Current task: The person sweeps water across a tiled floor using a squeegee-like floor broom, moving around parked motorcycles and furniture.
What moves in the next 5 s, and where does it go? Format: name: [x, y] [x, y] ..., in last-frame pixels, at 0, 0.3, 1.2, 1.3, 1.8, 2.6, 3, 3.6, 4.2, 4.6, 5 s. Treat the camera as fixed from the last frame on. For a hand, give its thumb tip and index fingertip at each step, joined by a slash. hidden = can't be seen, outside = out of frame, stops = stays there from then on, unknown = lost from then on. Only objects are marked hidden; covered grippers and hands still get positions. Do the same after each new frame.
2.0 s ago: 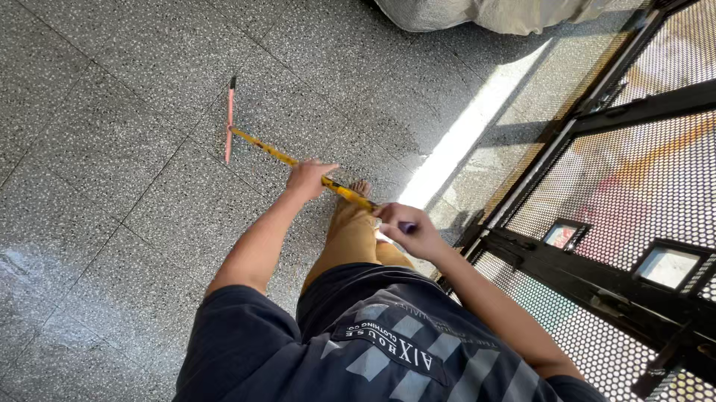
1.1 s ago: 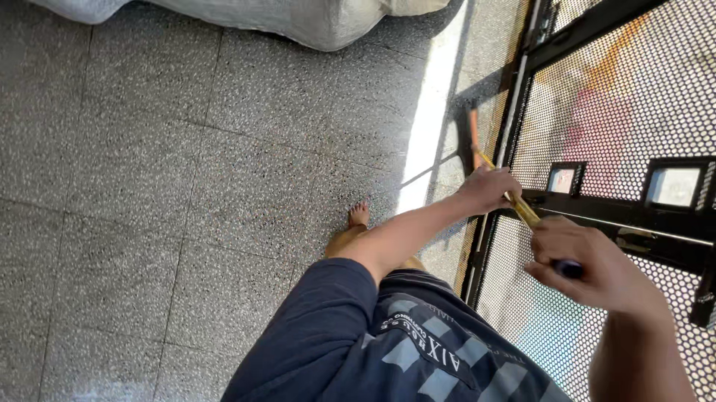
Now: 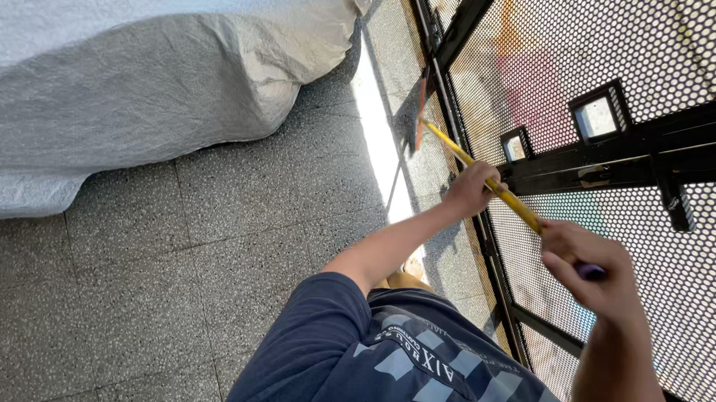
yellow-handled floor squeegee: [465, 160] [477, 244] [473, 49] [485, 63] outside outside outside outside outside outside outside
left hand: [506, 189]/[494, 186] [527, 280]/[535, 274] [492, 96]/[481, 93] [511, 105]/[504, 105] [469, 29]/[458, 31] outside outside outside outside outside outside
right hand: [548, 259]/[563, 277] [627, 332]/[625, 347] [555, 100]/[560, 110] [633, 77]/[645, 88] [517, 11]/[528, 14] outside outside outside outside outside outside

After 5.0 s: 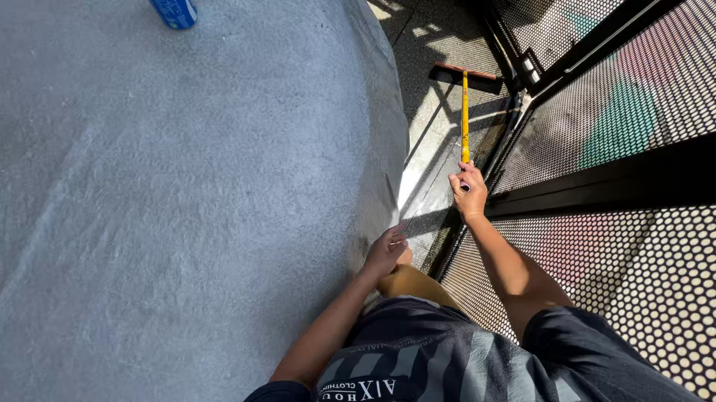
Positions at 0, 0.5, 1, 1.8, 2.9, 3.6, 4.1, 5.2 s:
yellow-handled floor squeegee: [465, 127] [486, 86] [473, 52] outside outside outside outside outside
left hand: [406, 243]/[402, 228] [464, 172]/[450, 147] [477, 83]/[470, 67] [488, 44]/[497, 39] outside outside outside outside
right hand: [452, 173]/[457, 177] [482, 111]/[484, 123] [471, 64]/[477, 73] outside outside outside outside outside

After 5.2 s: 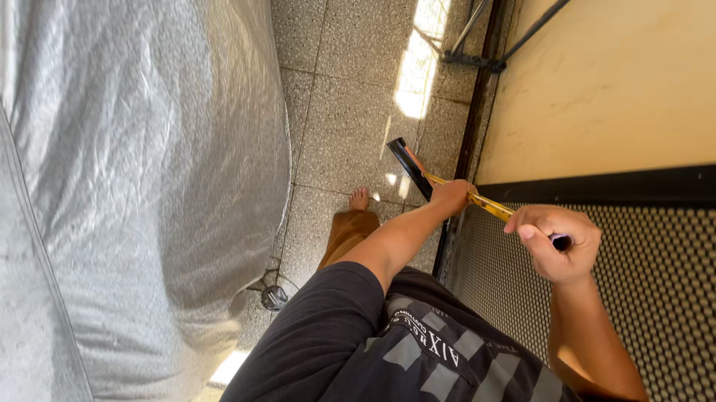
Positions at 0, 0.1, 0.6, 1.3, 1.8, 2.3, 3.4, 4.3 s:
yellow-handled floor squeegee: [473, 199] [475, 180] [466, 100] [504, 65] [422, 12] outside outside outside
left hand: [468, 199]/[473, 197] [471, 187]/[474, 186] [466, 138]/[464, 133] [508, 108]/[515, 105] [406, 69]/[423, 53] outside outside outside
right hand: [525, 222]/[541, 247] [525, 192]/[538, 218] [681, 101]/[661, 121] [515, 27]/[526, 41] outside outside outside outside

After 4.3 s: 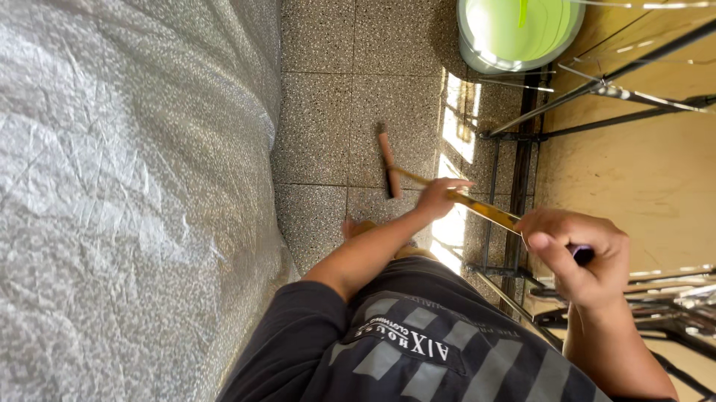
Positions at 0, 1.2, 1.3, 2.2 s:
yellow-handled floor squeegee: [453, 195] outside outside outside
left hand: [457, 196]/[469, 187] [457, 30]/[451, 38] [451, 25]/[450, 32] outside
right hand: [537, 237]/[553, 266] outside outside outside

